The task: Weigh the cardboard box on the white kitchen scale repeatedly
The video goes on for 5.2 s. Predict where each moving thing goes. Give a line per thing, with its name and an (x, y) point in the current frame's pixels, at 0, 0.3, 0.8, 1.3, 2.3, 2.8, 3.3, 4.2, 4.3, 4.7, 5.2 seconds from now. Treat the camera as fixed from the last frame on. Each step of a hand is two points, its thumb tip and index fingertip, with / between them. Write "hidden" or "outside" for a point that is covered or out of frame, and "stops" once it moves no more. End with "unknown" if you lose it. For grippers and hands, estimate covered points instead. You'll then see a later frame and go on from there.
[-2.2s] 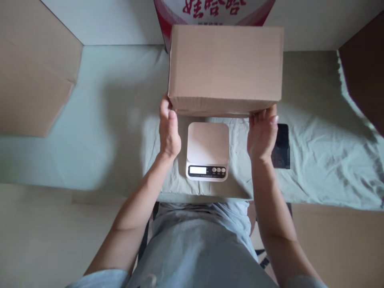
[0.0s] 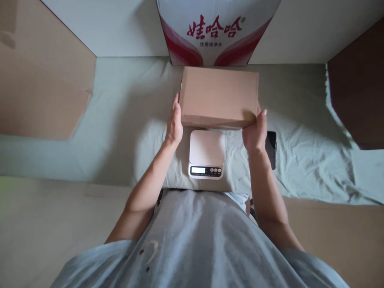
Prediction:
closed brown cardboard box: (220, 97) (218, 126) (215, 132) (216, 132) (214, 103) (214, 104) (227, 101) (215, 128) (215, 128) (216, 127) (217, 125)
left hand: (175, 103)/(181, 91) (173, 143)/(171, 125) (170, 151)/(171, 134) (160, 150)/(170, 139) (173, 113)/(172, 101) (163, 115)/(170, 107) (164, 118)/(162, 103) (175, 156)/(173, 139) (172, 155)/(173, 139) (161, 151)/(162, 136) (176, 153)/(172, 135)
right hand: (268, 109)/(253, 94) (263, 146)/(259, 127) (264, 155)/(253, 137) (270, 154)/(253, 141) (252, 117)/(247, 108) (258, 120)/(245, 112) (273, 126)/(263, 115) (254, 161)/(250, 144) unknown

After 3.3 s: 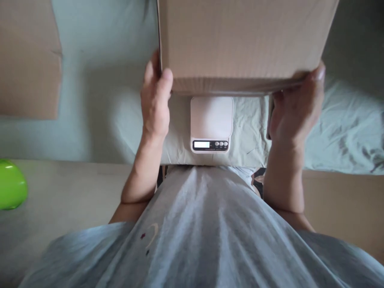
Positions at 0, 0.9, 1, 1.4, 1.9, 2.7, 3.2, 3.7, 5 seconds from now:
closed brown cardboard box: (241, 38) (222, 88) (222, 88) (222, 86) (225, 80) (223, 47) (222, 50) (222, 49) (225, 87)
left hand: (150, 71)/(146, 50) (171, 126)/(168, 105) (168, 125)/(167, 106) (153, 121)/(153, 102) (173, 122)/(166, 99) (180, 81)/(172, 57) (173, 86)/(167, 84) (167, 75)/(169, 72) (166, 128)/(165, 108)
right hand: (314, 68)/(300, 52) (273, 127)/(268, 106) unknown

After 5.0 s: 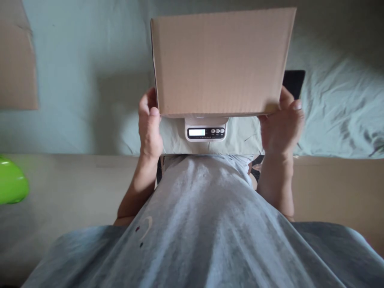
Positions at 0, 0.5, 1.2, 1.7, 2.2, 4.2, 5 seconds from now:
closed brown cardboard box: (221, 64) (222, 65) (231, 31) (216, 19) (214, 25) (217, 66) (216, 62)
left hand: (154, 112)/(154, 90) (137, 105)/(131, 83) (154, 86)/(142, 47) (163, 51)/(156, 29) (158, 66)/(149, 60) (147, 111)/(153, 93) (158, 107)/(154, 86)
right hand: (300, 100)/(276, 86) (309, 100)/(288, 85) (307, 70)/(295, 52) (269, 40)/(265, 28) (271, 59)/(265, 56) unknown

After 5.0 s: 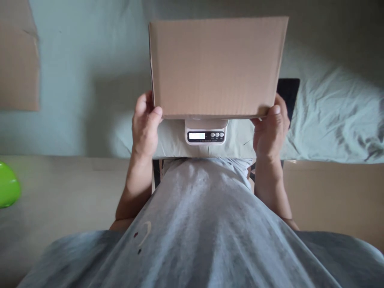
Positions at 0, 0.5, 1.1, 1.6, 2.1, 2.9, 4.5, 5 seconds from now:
closed brown cardboard box: (217, 69) (227, 29) (216, 27) (218, 29) (223, 23) (221, 76) (226, 41) (217, 33)
left hand: (160, 111)/(156, 90) (167, 60)/(162, 38) (152, 39)/(153, 39) (173, 81)/(168, 77) (146, 33)/(155, 26) (152, 115)/(168, 102) (156, 39)/(156, 38) unknown
right hand: (281, 106)/(269, 89) (283, 55)/(280, 29) (276, 47)/(262, 35) (262, 68)/(255, 60) (292, 25)/(273, 20) (271, 123)/(266, 100) (295, 45)/(284, 30) (277, 50)/(262, 40)

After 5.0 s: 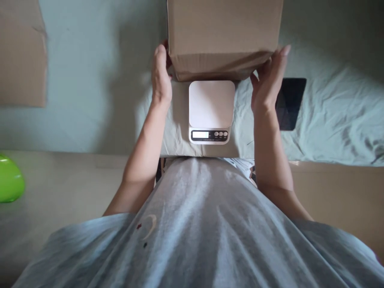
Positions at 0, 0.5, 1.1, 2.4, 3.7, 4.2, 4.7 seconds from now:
closed brown cardboard box: (223, 33) (221, 35) (231, 37) (225, 71) (221, 30) (224, 27) (233, 50)
right hand: (284, 50)/(268, 40) (284, 57)/(267, 50) (319, 96)/(291, 68) (284, 112)/(260, 107) unknown

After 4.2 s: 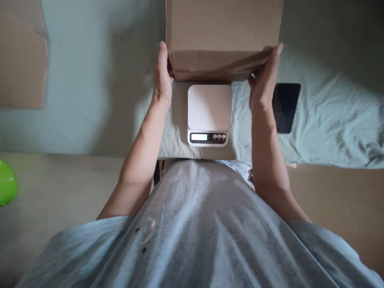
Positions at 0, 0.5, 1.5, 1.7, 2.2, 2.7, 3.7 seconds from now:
closed brown cardboard box: (223, 33) (231, 55) (223, 79) (223, 79) (236, 47) (221, 42) (234, 32)
left hand: (153, 53)/(168, 41) (157, 100)/(170, 89) (151, 113)/(164, 106) (151, 114)/(165, 107) (165, 64)/(154, 37) (168, 57)/(169, 50) (157, 48)/(153, 32)
right hand: (284, 43)/(260, 41) (300, 100)/(272, 93) (282, 117)/(256, 111) (286, 118)/(257, 109) (328, 56)/(309, 36) (265, 54)/(261, 44) (322, 40)/(299, 30)

